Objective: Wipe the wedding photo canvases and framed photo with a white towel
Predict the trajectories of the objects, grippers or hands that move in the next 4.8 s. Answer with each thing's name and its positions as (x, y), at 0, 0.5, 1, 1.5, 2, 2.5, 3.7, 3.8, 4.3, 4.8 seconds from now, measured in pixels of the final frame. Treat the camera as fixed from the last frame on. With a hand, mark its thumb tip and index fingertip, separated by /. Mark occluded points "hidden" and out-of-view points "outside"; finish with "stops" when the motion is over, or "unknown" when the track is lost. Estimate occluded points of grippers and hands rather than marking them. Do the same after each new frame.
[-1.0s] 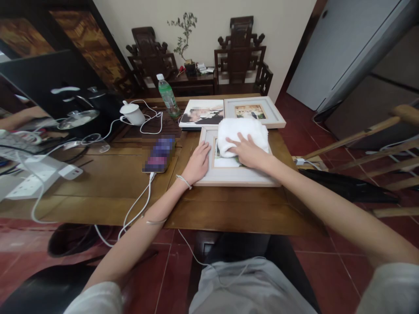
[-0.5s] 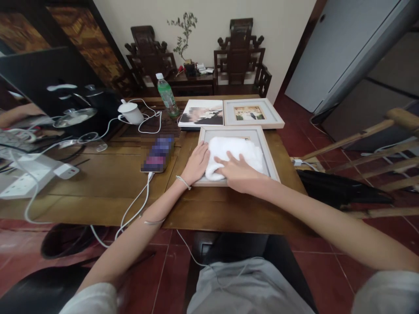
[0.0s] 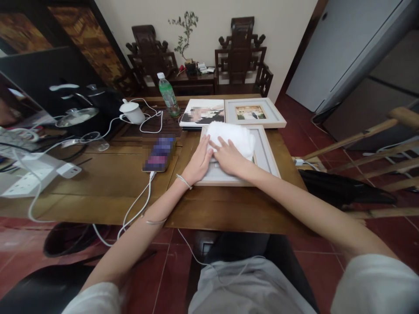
white folded towel: (231, 142) (231, 153) (222, 127) (274, 128) (283, 164) (230, 160) (256, 149) (254, 134) (256, 146) (253, 156)
left hand: (212, 149)/(212, 135) (209, 148)/(211, 138) (205, 156)/(218, 150) (204, 158)/(216, 148) (207, 157)/(216, 146) (206, 144)/(209, 138) (208, 155)/(215, 148) stops
right hand: (220, 157)/(212, 156) (227, 168)/(213, 171) (214, 140)/(207, 140) (266, 142)/(254, 140) (276, 185)/(258, 182) (215, 176)/(209, 176) (261, 161)/(244, 161) (271, 148)/(252, 145) (250, 160)/(240, 159) (251, 171)/(233, 167)

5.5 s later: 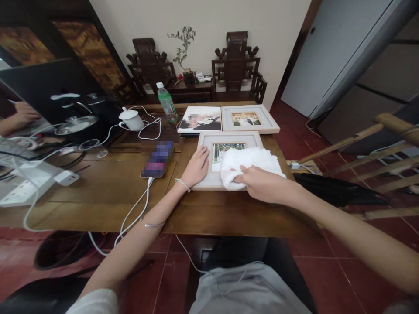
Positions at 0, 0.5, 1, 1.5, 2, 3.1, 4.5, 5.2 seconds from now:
white folded towel: (251, 168) (245, 136) (238, 173) (229, 136) (269, 135) (284, 166) (249, 139) (245, 149)
right hand: (251, 182)/(233, 184) (242, 152)/(227, 148) (239, 189)/(217, 189) (220, 148)/(215, 147) (261, 145)/(253, 144) (278, 181)/(263, 181) (246, 151)/(236, 149) (242, 165)/(227, 159)

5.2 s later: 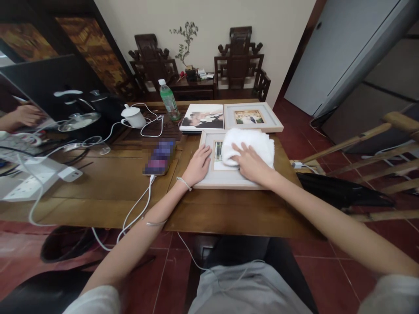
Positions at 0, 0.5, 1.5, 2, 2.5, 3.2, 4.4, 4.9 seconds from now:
white folded towel: (248, 148) (252, 158) (249, 164) (239, 134) (241, 167) (233, 130) (273, 132) (275, 169)
left hand: (210, 158)/(213, 151) (210, 158)/(214, 151) (210, 158)/(214, 150) (209, 158)/(214, 150) (211, 154)/(215, 148) (207, 160)/(212, 144) stops
right hand: (244, 164)/(229, 158) (250, 172)/(233, 171) (245, 179)/(229, 180) (234, 150)/(221, 147) (238, 183)/(219, 185) (222, 141)/(217, 140) (265, 144)/(257, 143) (263, 185)/(252, 186)

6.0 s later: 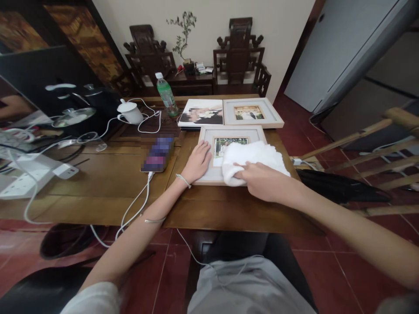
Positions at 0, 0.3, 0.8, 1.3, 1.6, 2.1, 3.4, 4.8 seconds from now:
white folded towel: (255, 163) (247, 148) (250, 154) (228, 145) (221, 125) (269, 126) (250, 135) (227, 162)
left hand: (211, 153)/(212, 147) (211, 155)/(213, 147) (212, 154)/(213, 146) (207, 145)/(208, 136) (211, 150)/(205, 133) (210, 154)/(209, 140) (212, 154)/(212, 146) unknown
right hand: (252, 177)/(236, 179) (244, 164)/(227, 159) (247, 168)/(231, 169) (220, 164)/(210, 162) (214, 140)/(207, 136) (259, 138)/(251, 137) (245, 150)/(235, 148) (217, 181)/(207, 179)

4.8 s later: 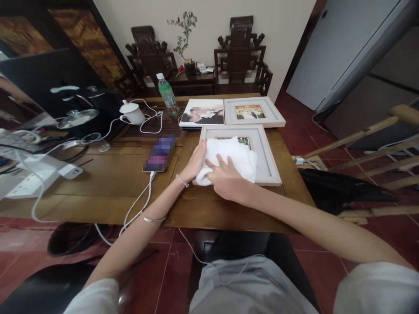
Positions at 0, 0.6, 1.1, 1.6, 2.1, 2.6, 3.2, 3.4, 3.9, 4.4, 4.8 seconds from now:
white folded towel: (228, 161) (230, 143) (239, 154) (254, 135) (252, 164) (254, 137) (248, 138) (249, 129) (242, 166) (229, 134) (240, 156)
right hand: (218, 180)/(208, 179) (224, 158)/(213, 157) (238, 171)/(222, 170) (253, 147)/(240, 146) (251, 180)/(234, 179) (250, 151)/(238, 149) (248, 156)/(230, 151) (251, 146)/(233, 141) (246, 185)/(224, 183) (219, 149)/(212, 147) (238, 169)/(221, 170)

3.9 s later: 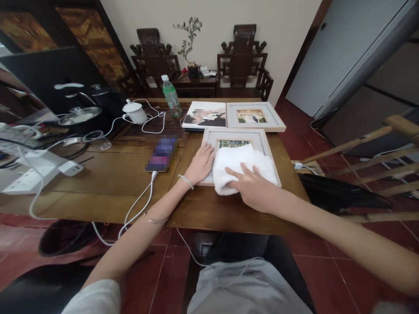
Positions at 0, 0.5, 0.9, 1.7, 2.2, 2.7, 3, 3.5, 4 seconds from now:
white folded towel: (244, 169) (231, 137) (241, 159) (261, 129) (269, 172) (246, 136) (242, 171) (237, 138) (255, 174)
left hand: (213, 154)/(216, 148) (214, 151)/(212, 140) (214, 154)/(216, 147) (205, 161)/(218, 152) (207, 159)/(218, 152) (212, 155)/(217, 150) (214, 152)/(217, 146) (214, 153)/(215, 145) (211, 156)/(214, 145)
right hand: (247, 188)/(226, 185) (220, 151)/(214, 149) (240, 172)/(223, 172) (252, 140)/(245, 138) (262, 187)/(246, 186) (239, 153)/(226, 147) (241, 188)/(222, 189) (233, 152)/(222, 152) (259, 192)/(238, 194)

